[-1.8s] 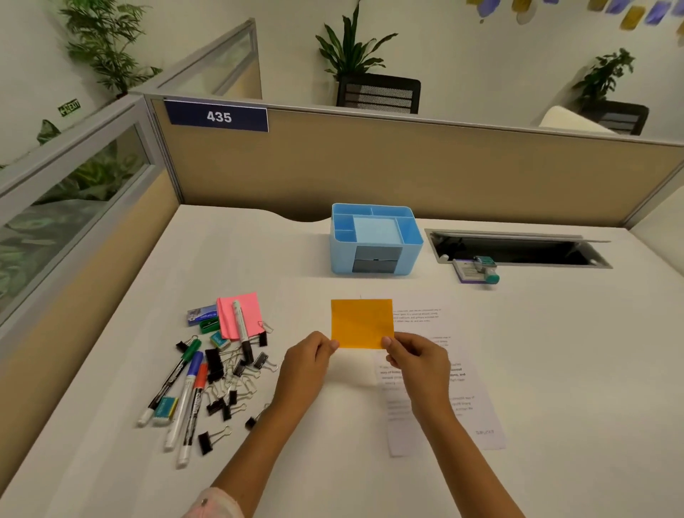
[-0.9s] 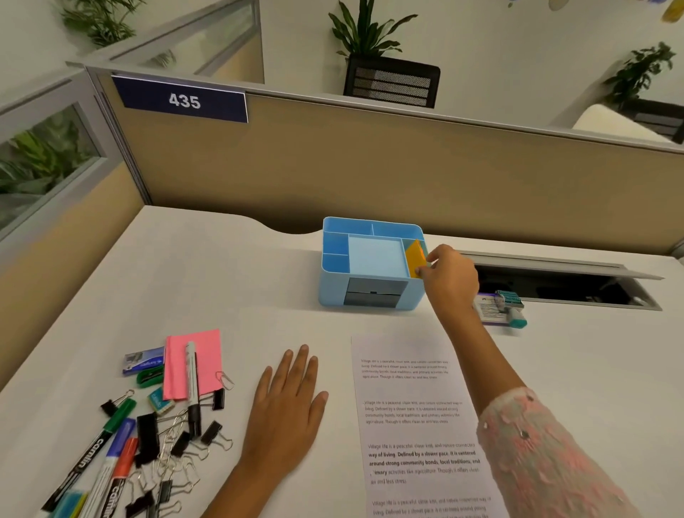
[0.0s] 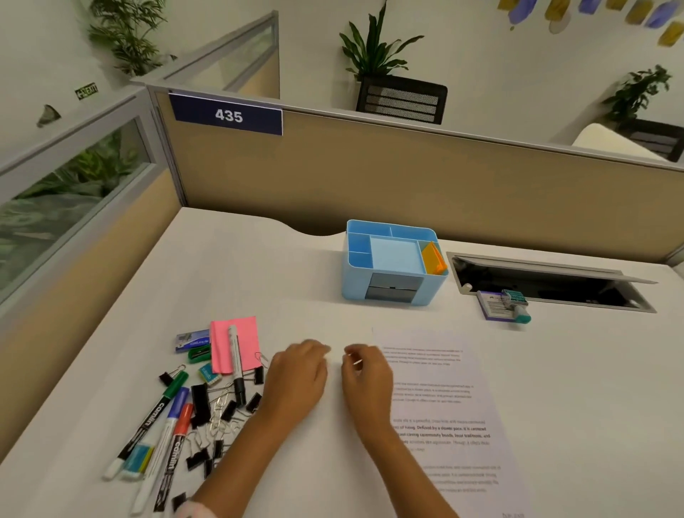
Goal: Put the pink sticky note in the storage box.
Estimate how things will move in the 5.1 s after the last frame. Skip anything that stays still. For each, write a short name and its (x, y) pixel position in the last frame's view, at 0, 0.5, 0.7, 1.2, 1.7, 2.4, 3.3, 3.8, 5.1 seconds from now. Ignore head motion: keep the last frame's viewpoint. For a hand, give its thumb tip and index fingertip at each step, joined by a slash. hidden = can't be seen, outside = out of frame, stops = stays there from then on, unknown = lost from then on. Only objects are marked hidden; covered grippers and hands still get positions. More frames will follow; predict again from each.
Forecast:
pink sticky note pad: (235, 344) (235, 344) (239, 347) (243, 349) (239, 329) (341, 370) (391, 348) (453, 243) (430, 257)
left hand: (321, 360)/(330, 346) (227, 324)/(208, 324) (221, 323)/(218, 319) (233, 322)/(220, 336) (223, 300)/(221, 293) (313, 381)/(301, 379) (351, 377)/(350, 390) (348, 376)/(347, 363) (346, 378)/(348, 360)
right hand: (349, 357)/(344, 349) (334, 399)/(328, 390) (333, 399)/(328, 391) (334, 400)/(328, 393) (335, 402)/(328, 395) (348, 395)/(358, 366) (423, 369)/(422, 365) (476, 247)/(472, 250) (441, 250)/(446, 255)

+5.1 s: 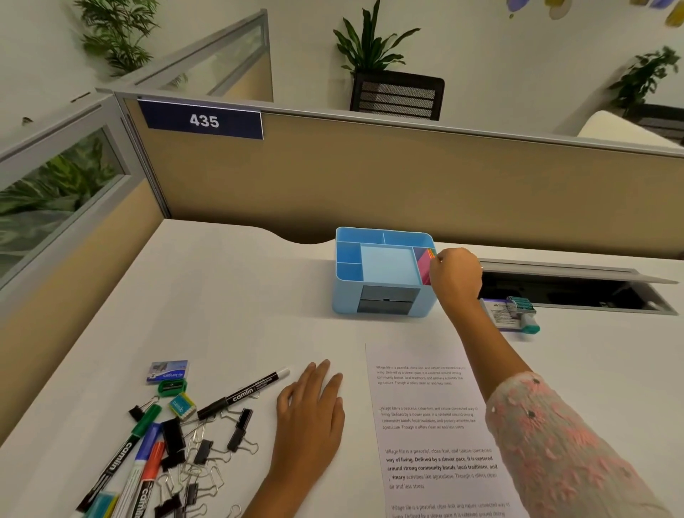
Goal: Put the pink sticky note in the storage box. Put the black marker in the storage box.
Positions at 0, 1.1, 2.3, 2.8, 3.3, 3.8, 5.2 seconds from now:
black marker: (243, 394) (256, 372) outside outside outside outside (352, 244)
blue marker: (134, 478) (134, 478) (134, 478) (139, 491) (125, 485) outside (356, 244)
left hand: (335, 405)/(338, 383) (267, 368)/(257, 368) outside outside outside outside (333, 408)/(321, 392)
right hand: (437, 257)/(443, 262) (324, 466)/(319, 446) (105, 517)/(114, 500) (136, 427)/(157, 424) (126, 426)/(143, 434) (131, 511)/outside (361, 233)/(359, 231)

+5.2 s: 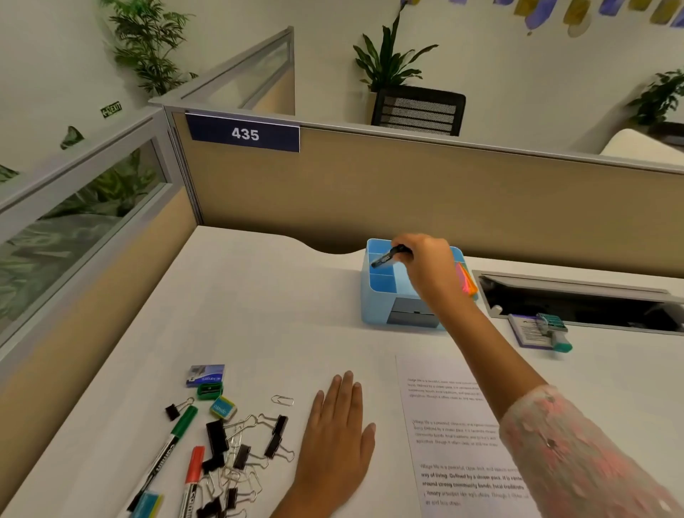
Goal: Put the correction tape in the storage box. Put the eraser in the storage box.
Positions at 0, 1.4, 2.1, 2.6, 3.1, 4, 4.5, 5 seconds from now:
black marker: (389, 256) (380, 267) stops
blue and white correction tape pack: (205, 374) (206, 373) (275, 399) (337, 422) (359, 405) (407, 265) stops
left hand: (369, 419)/(353, 401) (190, 390)/(201, 361) (261, 411)/(271, 386) (334, 432)/(340, 418) (349, 394)/(362, 404) (351, 398)/(343, 377) (351, 401)/(344, 379) (247, 399)/(245, 378)
right hand: (399, 246)/(395, 244) (336, 449)/(327, 420) (326, 425)/(320, 407) (346, 439)/(350, 452) (356, 433)/(364, 409) (414, 262)/(420, 263) (419, 264)/(423, 263) (355, 424)/(353, 407)

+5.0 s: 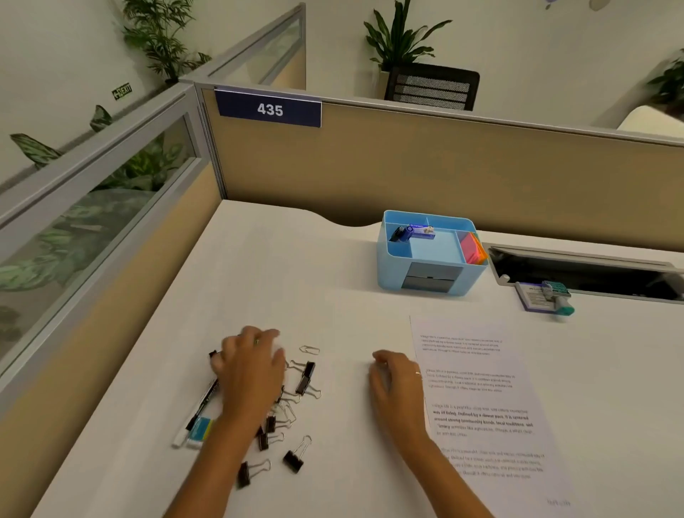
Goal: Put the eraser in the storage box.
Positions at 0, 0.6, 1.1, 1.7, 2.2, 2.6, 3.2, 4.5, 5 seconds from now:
teal and yellow eraser: (267, 358) (279, 363) (327, 432) (340, 432) (391, 388) (457, 258) (441, 240) (440, 234) (440, 234)
teal and yellow eraser: (200, 431) (200, 431) (200, 431) (205, 424) (319, 374) (374, 346) (377, 334) (375, 329) (445, 253)
left hand: (281, 346)/(277, 329) (289, 367)/(277, 349) (313, 454)/(299, 421) (212, 431)/(218, 400) (330, 384)/(328, 360) (380, 354)/(377, 329) (384, 341)/(380, 320) (385, 341)/(379, 321) (376, 342)/(375, 325)
right hand: (375, 370)/(374, 356) (364, 412)/(361, 401) (334, 434)/(329, 433) (345, 441)/(343, 434) (399, 385)/(403, 370) (460, 252)/(460, 248) (446, 234)/(451, 228) (384, 331)/(385, 323) (452, 248)/(456, 237)

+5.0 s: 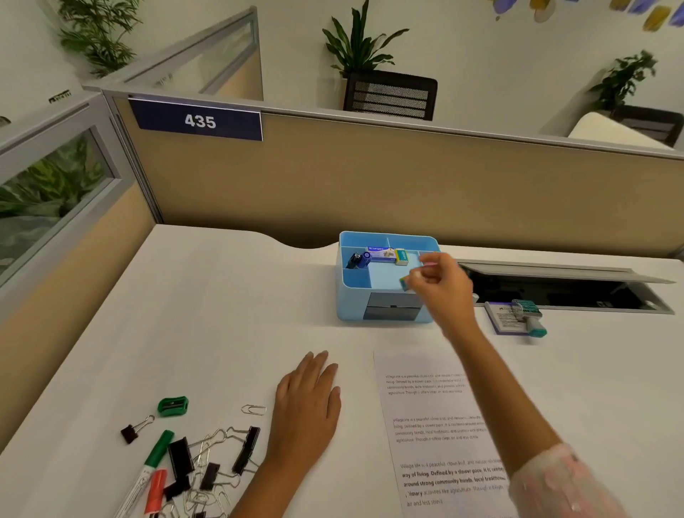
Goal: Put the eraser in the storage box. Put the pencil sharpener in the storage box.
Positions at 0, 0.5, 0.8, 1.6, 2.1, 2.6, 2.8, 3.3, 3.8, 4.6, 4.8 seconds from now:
teal and yellow eraser: (407, 282) (410, 274) (416, 271) (413, 257) stops
green pencil sharpener: (172, 406) (172, 406) (172, 406) (172, 406) (172, 406) (172, 406) (173, 404) (255, 471) (324, 499) (386, 270) (379, 266)
left hand: (334, 390)/(333, 368) (333, 392)/(334, 367) (334, 391)/(335, 367) (335, 392)/(335, 367) (314, 440)/(328, 407) (149, 414)/(166, 386) (165, 408)/(175, 389) (245, 481)/(259, 455) (321, 509)/(322, 471) (340, 426)/(338, 400) (339, 425)/(338, 399)
right hand: (414, 276)/(417, 263) (409, 271)/(411, 266) (415, 275)/(415, 267) (417, 283)/(413, 273) (321, 472)/(311, 452) outside outside outside outside/(326, 479) (395, 267)/(392, 263) (386, 263)/(387, 259)

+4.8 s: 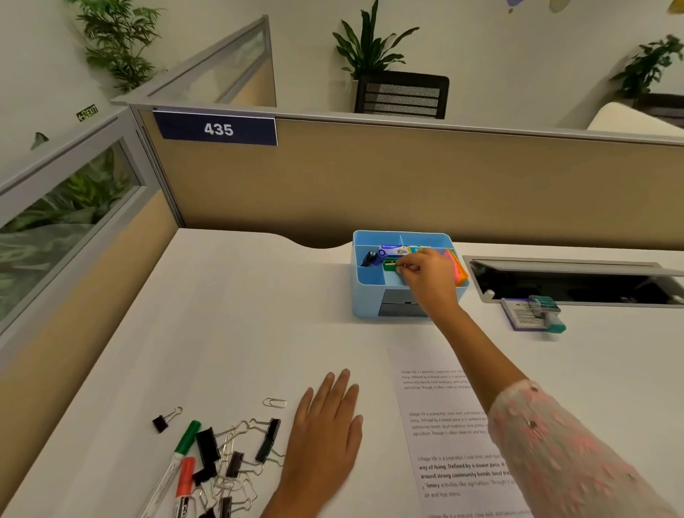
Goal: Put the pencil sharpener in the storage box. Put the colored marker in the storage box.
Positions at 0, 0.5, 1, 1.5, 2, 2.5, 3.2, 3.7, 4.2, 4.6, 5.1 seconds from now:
green marker: (169, 472) (169, 472) (169, 472) (172, 456) (172, 511) (158, 495) outside outside (376, 396) (394, 261) (376, 278)
red marker: (184, 492) (184, 492) (184, 492) (184, 492) (184, 492) (172, 491) outside (312, 517) (368, 392) (387, 257) (370, 278)
left hand: (356, 419)/(354, 394) (355, 418)/(354, 391) (319, 471)/(337, 452) (171, 471)/(173, 451) (169, 500)/outside (170, 504)/(143, 514) outside outside (383, 437)/(370, 407) (360, 425)/(349, 384) (360, 443)/(351, 406)
right hand: (400, 261)/(400, 256) (401, 265)/(407, 256) (364, 422)/(357, 407) (352, 509)/(338, 491) (355, 517)/(341, 499) (354, 517)/(340, 500) (295, 498)/(288, 465) (331, 480)/(314, 456) (391, 377)/(378, 367) (409, 245)/(407, 249) (374, 297)/(363, 271)

